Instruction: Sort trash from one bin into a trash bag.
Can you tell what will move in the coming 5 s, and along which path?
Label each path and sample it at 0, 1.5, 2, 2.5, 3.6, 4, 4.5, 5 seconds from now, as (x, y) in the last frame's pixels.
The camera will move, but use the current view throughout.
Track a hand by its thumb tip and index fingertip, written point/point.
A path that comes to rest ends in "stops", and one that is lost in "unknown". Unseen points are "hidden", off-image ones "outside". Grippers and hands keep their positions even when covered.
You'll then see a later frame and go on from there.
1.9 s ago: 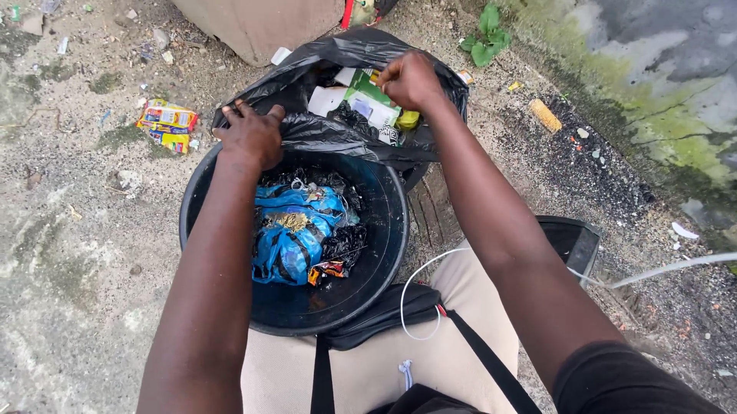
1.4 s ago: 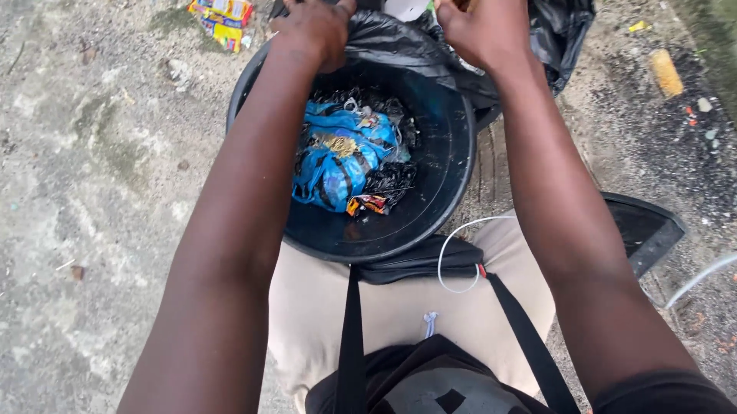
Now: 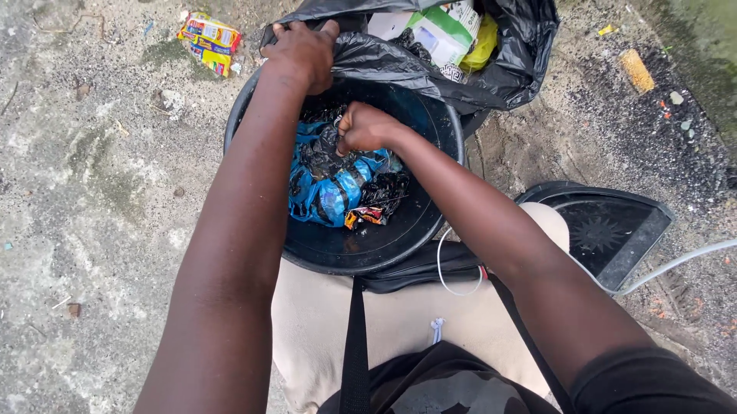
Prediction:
large black trash bag: (432, 52) (406, 21) (414, 18) (421, 34) (427, 35) (419, 46) (416, 40) (403, 22)
small crumpled black plastic bag: (326, 152) (400, 12) stops
crumpled dark grey plastic bag: (388, 129) (388, 129) (388, 129) (388, 129) (382, 148) (381, 147) (403, 128) outside
left hand: (317, 71)/(330, 27) (326, 59)/(349, 33) (330, 44)/(338, 19) (316, 57)/(334, 11) (326, 60)/(340, 32) (324, 56)/(337, 31) (323, 62)/(341, 27) (315, 60)/(332, 20)
right hand: (342, 153)/(352, 148) (461, 12)/outside (455, 9)/outside (424, 103)/(407, 102) (369, 133)/(369, 130) (380, 137)/(378, 133) (430, 124)/(426, 123) (518, 2)/outside

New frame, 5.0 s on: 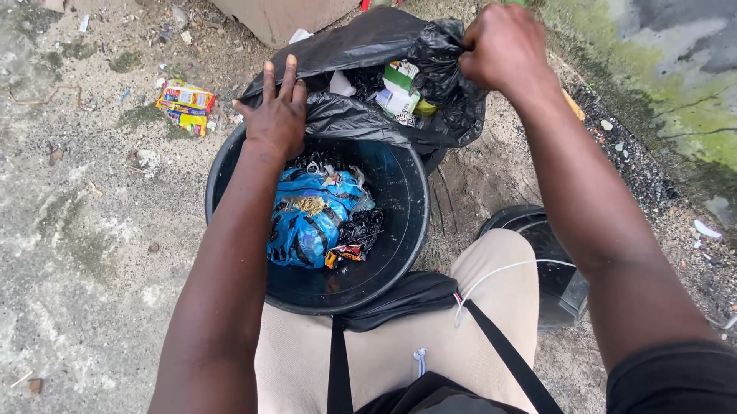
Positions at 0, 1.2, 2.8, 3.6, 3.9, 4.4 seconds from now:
large black trash bag: (368, 80) (379, 139) (378, 176) (407, 184) (416, 180) (419, 191)
crumpled dark grey plastic bag: (443, 63) (460, 151) stops
green and white carton: (398, 87) (398, 87) hidden (478, 93) stops
left hand: (288, 121)/(301, 82) (315, 156)/(329, 134) (323, 199)/(335, 195) (333, 218)/(329, 180) (350, 204)/(329, 179) (341, 188)/(326, 196)
right hand: (471, 60)/(466, 51) (441, 176)/(486, 157) unknown

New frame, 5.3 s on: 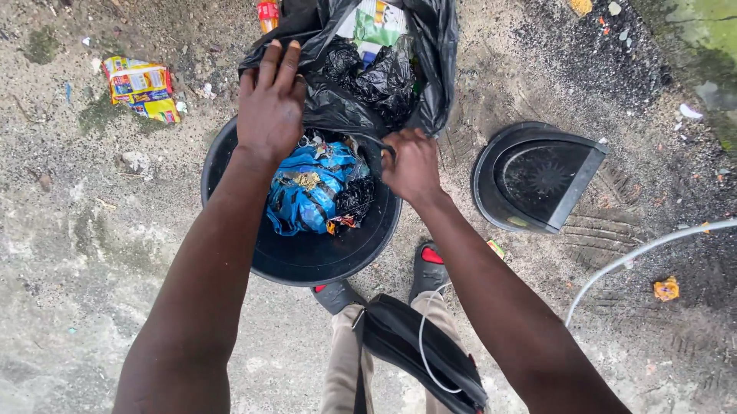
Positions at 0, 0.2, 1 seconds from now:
large black trash bag: (363, 69) (364, 68) (349, 96)
left hand: (295, 97)/(291, 87) (298, 98)/(300, 81) (234, 204)/(231, 193)
right hand: (390, 159)/(388, 139) (384, 167)/(393, 130) (351, 183)/(340, 170)

